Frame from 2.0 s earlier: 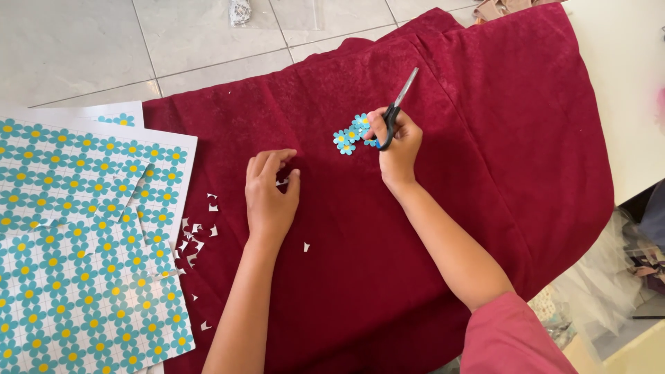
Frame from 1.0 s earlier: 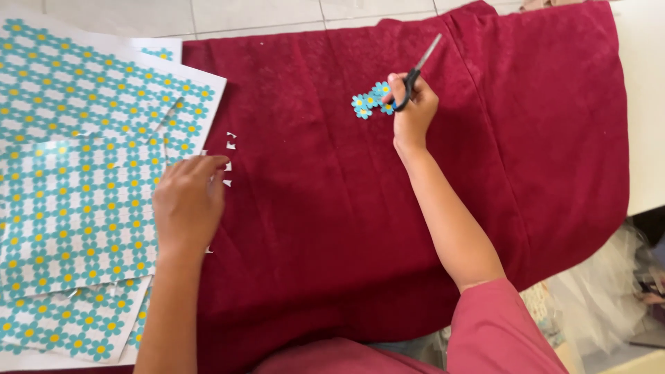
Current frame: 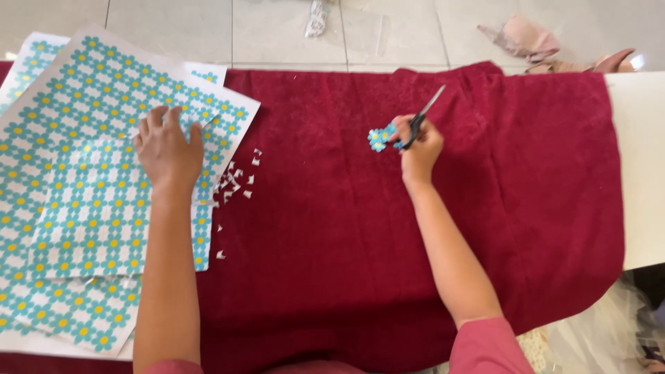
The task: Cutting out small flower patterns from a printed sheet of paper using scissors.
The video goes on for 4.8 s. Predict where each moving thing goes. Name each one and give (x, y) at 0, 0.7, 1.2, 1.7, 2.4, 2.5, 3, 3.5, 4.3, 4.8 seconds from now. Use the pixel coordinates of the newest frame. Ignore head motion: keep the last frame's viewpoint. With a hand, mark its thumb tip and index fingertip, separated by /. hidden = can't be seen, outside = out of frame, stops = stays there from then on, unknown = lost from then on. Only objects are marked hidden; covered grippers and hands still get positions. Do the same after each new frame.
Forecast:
black-handled scissors: (418, 121) (370, 140) (360, 150) (354, 151) (352, 168) stops
flower-print paper strip, trimmed to one flower: (197, 121) (246, 101) (294, 136) (285, 115) (328, 143) (328, 143) (324, 144) (327, 146) (320, 147) (328, 140)
left hand: (196, 129)/(179, 115) (250, 111)/(248, 103) (305, 147)/(291, 139) (280, 117)/(283, 113) (332, 144)/(333, 145) (330, 143)/(332, 145) (327, 144)/(329, 149) (329, 148)/(330, 154) (321, 140)/(330, 145) (326, 146)/(318, 122)
right hand: (396, 120)/(398, 120) (354, 149)/(362, 140) (346, 163)/(355, 154) (341, 173)/(351, 154) (337, 192)/(347, 182) (336, 193)/(347, 183) (334, 190)/(349, 185) (332, 189)/(347, 185) (332, 184)/(346, 182) (332, 192)/(346, 185)

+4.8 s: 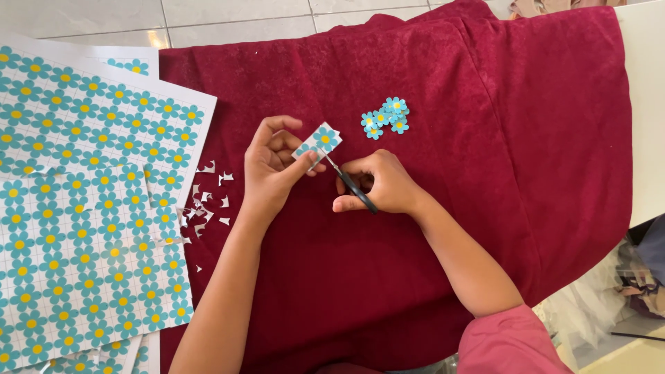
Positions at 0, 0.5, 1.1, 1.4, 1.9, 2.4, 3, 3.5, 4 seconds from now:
black-handled scissors: (345, 178) (345, 178) (343, 175) (343, 173) (341, 172) (349, 160) (346, 145) (313, 108) (345, 127)
flower-print paper strip, trimmed to one flower: (316, 145) (316, 149) (310, 150) (306, 151) (309, 150) (304, 149) (271, 130) (280, 130) (279, 135)
paper square with one blue flower: (332, 139) (332, 139) (332, 139) (332, 139) (332, 139) (332, 139) (332, 139) (301, 128) (304, 126)
paper square with one blue flower: hidden hidden hidden hidden (328, 139) (326, 140) (326, 140) (302, 126) (308, 114)
left hand: (316, 156)/(301, 124) (319, 157)/(311, 140) (317, 156)/(307, 138) (314, 154)/(304, 137) (316, 159)/(298, 125) (312, 148)/(300, 127) (268, 129)/(259, 125) (280, 130)/(267, 132) (281, 134)/(271, 123)
right hand: (331, 210)/(344, 195) (331, 210)/(347, 198) (328, 206)/(346, 200) (330, 202)/(347, 198) (327, 201)/(347, 197) (327, 188)/(341, 181) (334, 146)/(349, 137) (298, 126)/(310, 109) (328, 143)/(337, 128)

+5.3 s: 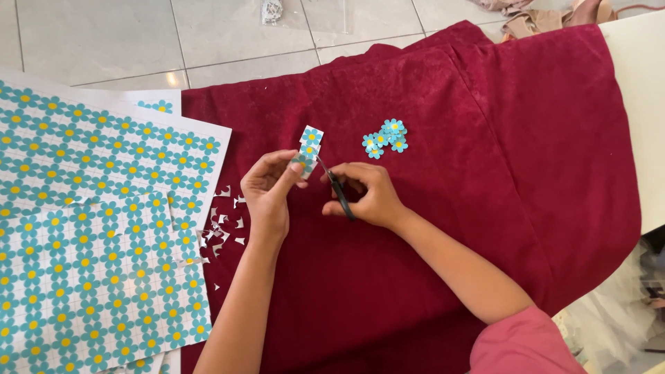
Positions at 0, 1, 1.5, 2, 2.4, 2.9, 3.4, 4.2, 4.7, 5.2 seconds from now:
black-handled scissors: (334, 182) (339, 185) (339, 185) (339, 187) (340, 188) (339, 189) (339, 188) (346, 188) (343, 189) (339, 187)
flower-print paper strip, trimmed to one flower: (303, 164) (317, 167) (314, 167) (312, 166) (312, 166) (311, 165) (309, 163) (318, 173) stops
left hand: (300, 163)/(296, 150) (319, 169)/(308, 154) (315, 168)/(304, 153) (311, 166)/(303, 152) (307, 164)/(291, 165) (305, 161)/(292, 162) (309, 166)/(296, 159) (316, 171)/(308, 161) stops
right hand: (318, 212)/(326, 184) (326, 217)/(336, 204) (328, 215)/(335, 203) (329, 216)/(339, 206) (329, 214)/(341, 209) (327, 214)/(345, 212) (327, 210)/(345, 210) (342, 216)/(345, 209) (337, 216)/(341, 210) (329, 210)/(334, 208)

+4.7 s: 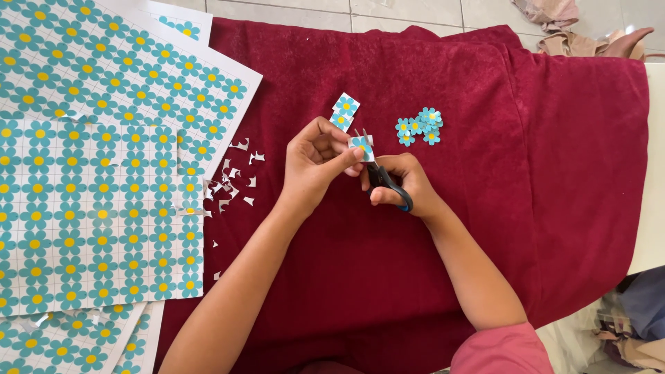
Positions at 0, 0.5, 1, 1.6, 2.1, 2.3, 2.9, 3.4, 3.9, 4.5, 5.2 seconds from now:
flower-print paper strip, trimmed to one flower: (361, 149) (361, 149) (359, 149) (358, 146) (356, 147) (351, 147) (339, 144) (352, 149) (349, 146) stops
left hand: (363, 149)/(351, 139) (360, 147)/(350, 137) (357, 145)/(351, 135) (357, 144)/(352, 133) (354, 144)/(349, 132) (350, 143)/(346, 133) (334, 128)/(323, 118) (362, 150)/(352, 132) (357, 144)/(352, 127) (348, 132)/(331, 126) (344, 130)/(332, 129)
right hand: (365, 198)/(365, 192) (358, 189)/(358, 188) (356, 191)/(358, 188) (353, 188)/(360, 191) (354, 188)/(368, 190) (353, 192)/(367, 192) (353, 192)/(366, 193) (351, 197)/(360, 189) (351, 190)/(363, 194) (350, 195)/(364, 196) (355, 198)/(369, 198)

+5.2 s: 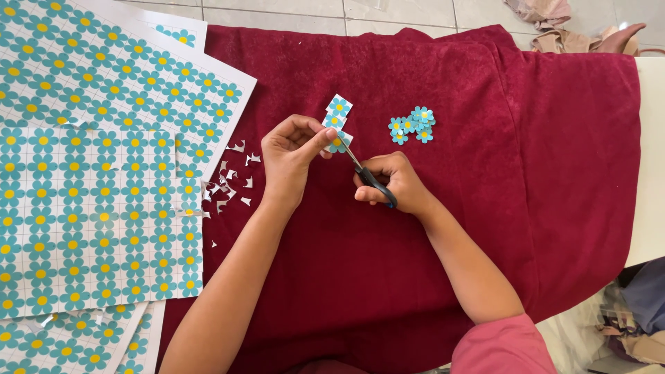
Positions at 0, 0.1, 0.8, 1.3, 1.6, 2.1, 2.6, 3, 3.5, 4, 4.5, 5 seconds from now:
flower-print paper strip, trimmed to one flower: (339, 142) (338, 143) (348, 147) (356, 150) (357, 150) (357, 149) (352, 149) (348, 148) (349, 151) (341, 146) stops
left hand: (337, 129)/(325, 129) (338, 128)/(326, 128) (350, 143)/(341, 132) (354, 147)/(344, 149) (357, 148)/(345, 150) (357, 149)/(347, 147) (350, 143)/(344, 136) (347, 144)/(342, 135) (348, 146)/(346, 138) (340, 136)/(334, 125) (343, 137)/(332, 128) (343, 139)/(338, 127)
right hand: (351, 195)/(364, 195) (350, 196)/(365, 195) (353, 201)/(357, 190) (354, 193)/(355, 185) (353, 190)/(353, 186) (349, 187)/(353, 187) (350, 188)/(358, 188) (351, 192)/(360, 191) (348, 193)/(359, 193) (346, 194)/(361, 195) (347, 189)/(360, 191) (346, 197)/(355, 191)

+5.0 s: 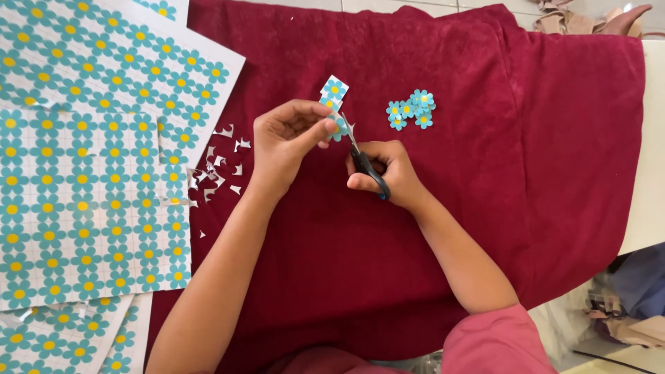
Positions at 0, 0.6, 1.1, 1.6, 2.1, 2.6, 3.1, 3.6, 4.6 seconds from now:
left hand: (337, 123)/(331, 109) (331, 117)/(322, 110) (327, 113)/(319, 107) (338, 125)/(328, 113) (342, 130)/(332, 122) (342, 131)/(332, 124) (346, 131)/(333, 120) (345, 128)/(332, 118) (337, 120)/(331, 111)

